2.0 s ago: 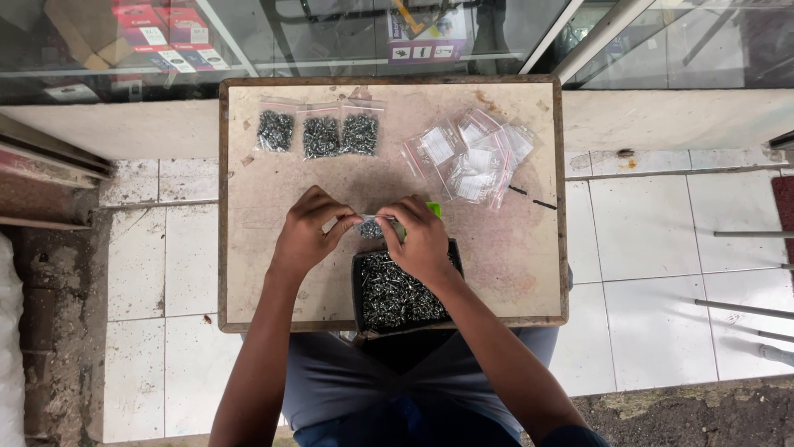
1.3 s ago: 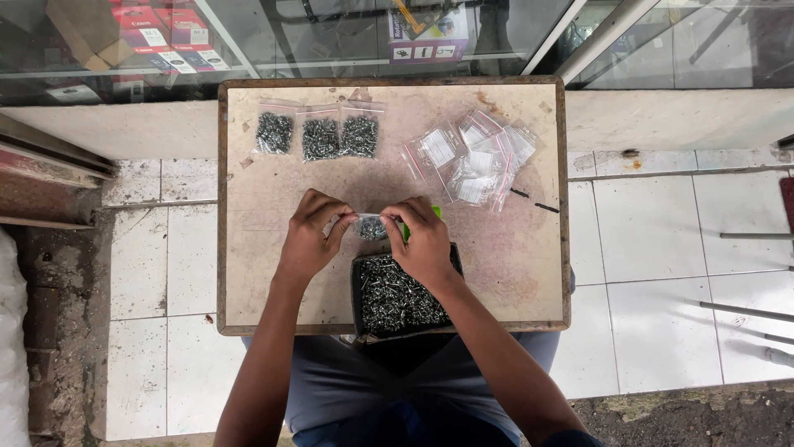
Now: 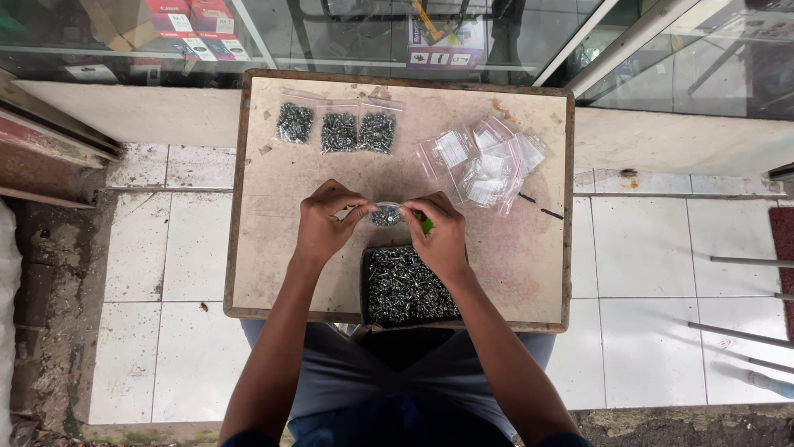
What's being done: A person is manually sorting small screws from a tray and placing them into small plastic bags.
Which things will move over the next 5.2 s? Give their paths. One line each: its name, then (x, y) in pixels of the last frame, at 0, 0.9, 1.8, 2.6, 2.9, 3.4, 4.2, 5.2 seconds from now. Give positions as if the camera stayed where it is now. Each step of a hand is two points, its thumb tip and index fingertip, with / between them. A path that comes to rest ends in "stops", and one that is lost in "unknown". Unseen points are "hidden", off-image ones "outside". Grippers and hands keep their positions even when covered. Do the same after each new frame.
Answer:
left hand: (373, 202)/(368, 200) (389, 201)/(390, 201) (390, 203)/(392, 200) (375, 196)/(375, 193) (375, 195)/(374, 194) (382, 198)/(380, 197) (309, 181)/(318, 189) (401, 202)/(404, 195)
right hand: (401, 204)/(401, 206) (410, 199)/(408, 201) (408, 203)/(407, 205) (412, 198)/(411, 198) stops

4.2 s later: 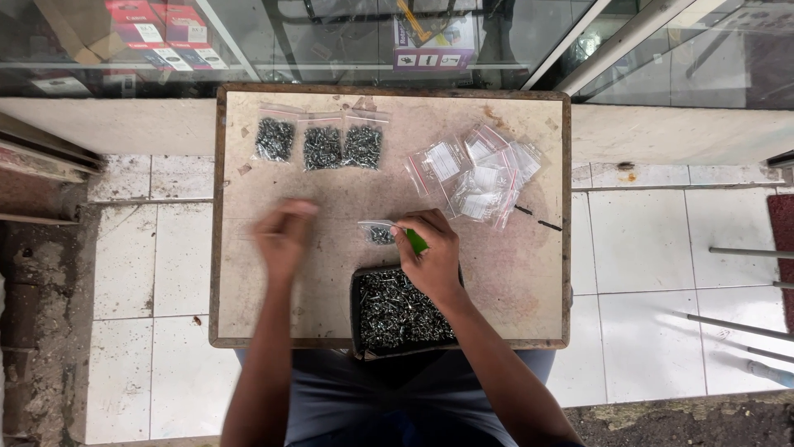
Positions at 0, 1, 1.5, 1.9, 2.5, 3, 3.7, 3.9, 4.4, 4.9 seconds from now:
clear zip bag of screws: (380, 233) (388, 236) (380, 236) (376, 234) (400, 150) (387, 146) (378, 147) (376, 144) (371, 145) (370, 151)
left hand: (291, 205)/(301, 213) (389, 225)/(392, 218) (365, 226)/(363, 221) (348, 222)/(347, 220) (379, 194)/(377, 158) (377, 198)/(389, 166) (372, 205)/(378, 179) (369, 206)/(376, 182) (370, 201)/(371, 191) (361, 203)/(370, 174)
right hand: (395, 222)/(393, 226) (400, 219)/(396, 221) (394, 223)/(393, 225) (397, 223)/(396, 222) (425, 110)/(425, 114) (411, 112)/(414, 97) (387, 127)/(387, 97) (388, 124)/(382, 121) (383, 162)/(378, 157) (391, 121)/(373, 101)

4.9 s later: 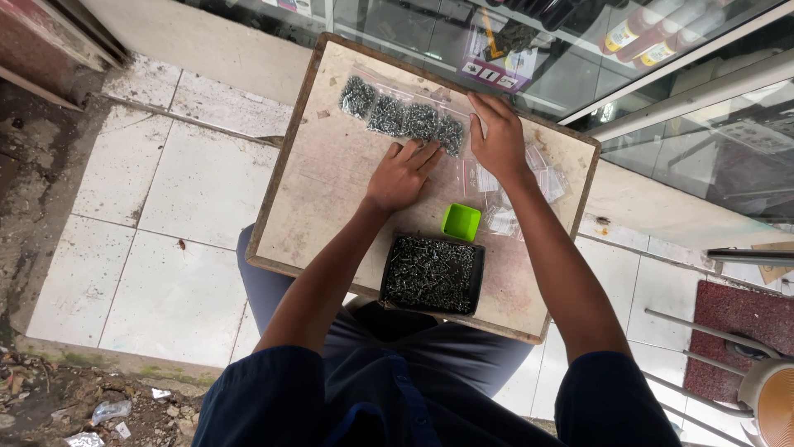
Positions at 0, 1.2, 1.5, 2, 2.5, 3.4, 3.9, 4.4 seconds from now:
empty clear zip bag: (472, 164) (472, 164) (476, 155) (463, 158) (436, 164) (438, 215) (436, 212) (404, 197)
left hand: (423, 174)/(441, 151) (441, 172)/(453, 155) (458, 167)/(459, 160) (447, 164)/(447, 161) (454, 201)/(468, 195) (441, 215)/(472, 195) (442, 195)/(470, 185) (412, 206)/(420, 179)
right hand: (473, 113)/(467, 92) (485, 178)/(502, 151) (495, 163)/(499, 148) (496, 168)/(509, 147) (464, 187)/(458, 186) (445, 207)/(445, 199) (448, 195)/(450, 192) (459, 269)/(467, 241)

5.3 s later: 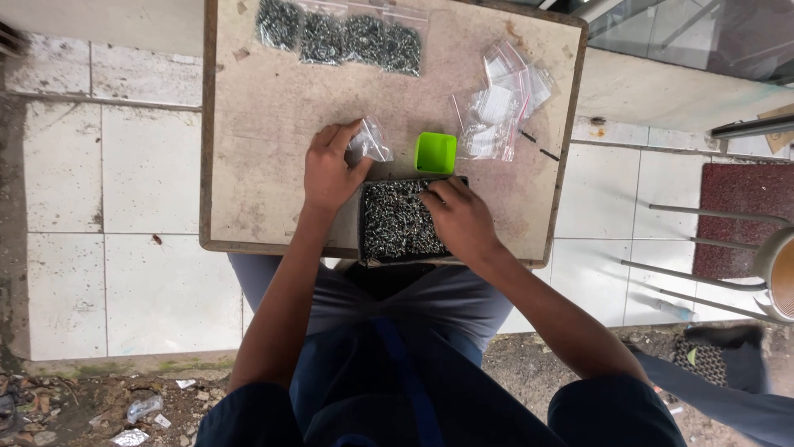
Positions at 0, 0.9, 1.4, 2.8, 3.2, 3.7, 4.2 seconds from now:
left hand: (369, 151)/(359, 127) (365, 152)/(359, 124) (376, 153)/(362, 107) (374, 144)/(369, 117) (371, 146)/(366, 119) (370, 141)/(364, 118) (385, 152)/(368, 115)
right hand: (430, 199)/(424, 196) (378, 250)/(369, 230) (387, 253)/(369, 240) (383, 248)/(385, 235) (380, 246)/(379, 235) (397, 188)/(403, 220) (391, 226)/(396, 230)

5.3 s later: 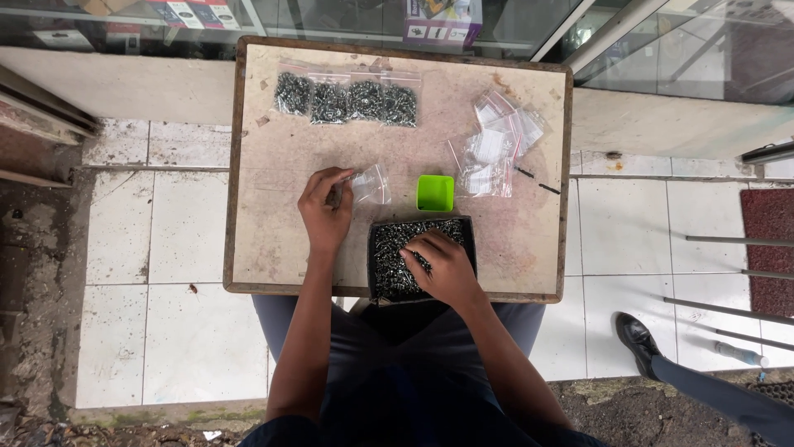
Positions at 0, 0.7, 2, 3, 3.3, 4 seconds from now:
left hand: (346, 184)/(352, 171) (379, 187)/(378, 179) (367, 186)/(369, 181) (357, 186)/(361, 177) (366, 188)/(366, 185) (368, 189)/(371, 184)
right hand: (404, 249)/(404, 254) (444, 237)/(439, 229) (425, 251)/(420, 241) (422, 255)/(415, 244) (418, 268)/(414, 256) (385, 282)/(381, 251)

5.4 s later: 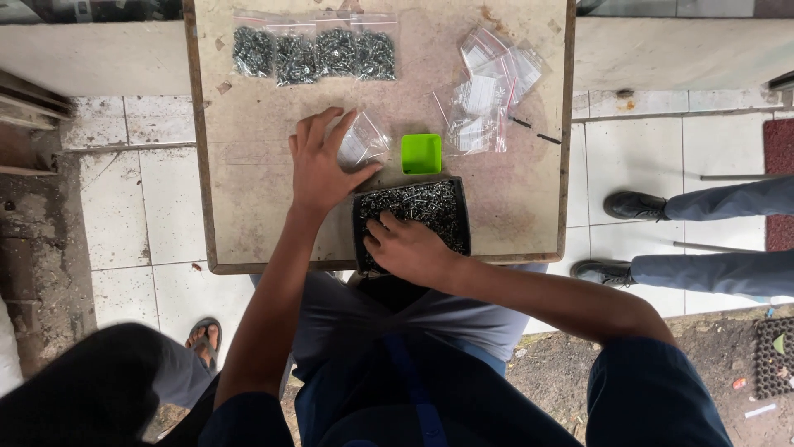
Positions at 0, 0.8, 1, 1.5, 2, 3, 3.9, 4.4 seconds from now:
left hand: (383, 165)/(354, 115) (386, 148)/(380, 109) (390, 152)/(374, 104) (380, 145)/(379, 112) (389, 150)/(380, 110) (387, 152)/(377, 112) stops
right hand: (378, 239)/(373, 237) (376, 242)/(373, 239) (375, 242)/(378, 243) (377, 238)/(382, 248) (372, 248)/(375, 249) (374, 248)/(364, 243) (369, 242)/(369, 234) (387, 248)/(384, 249)

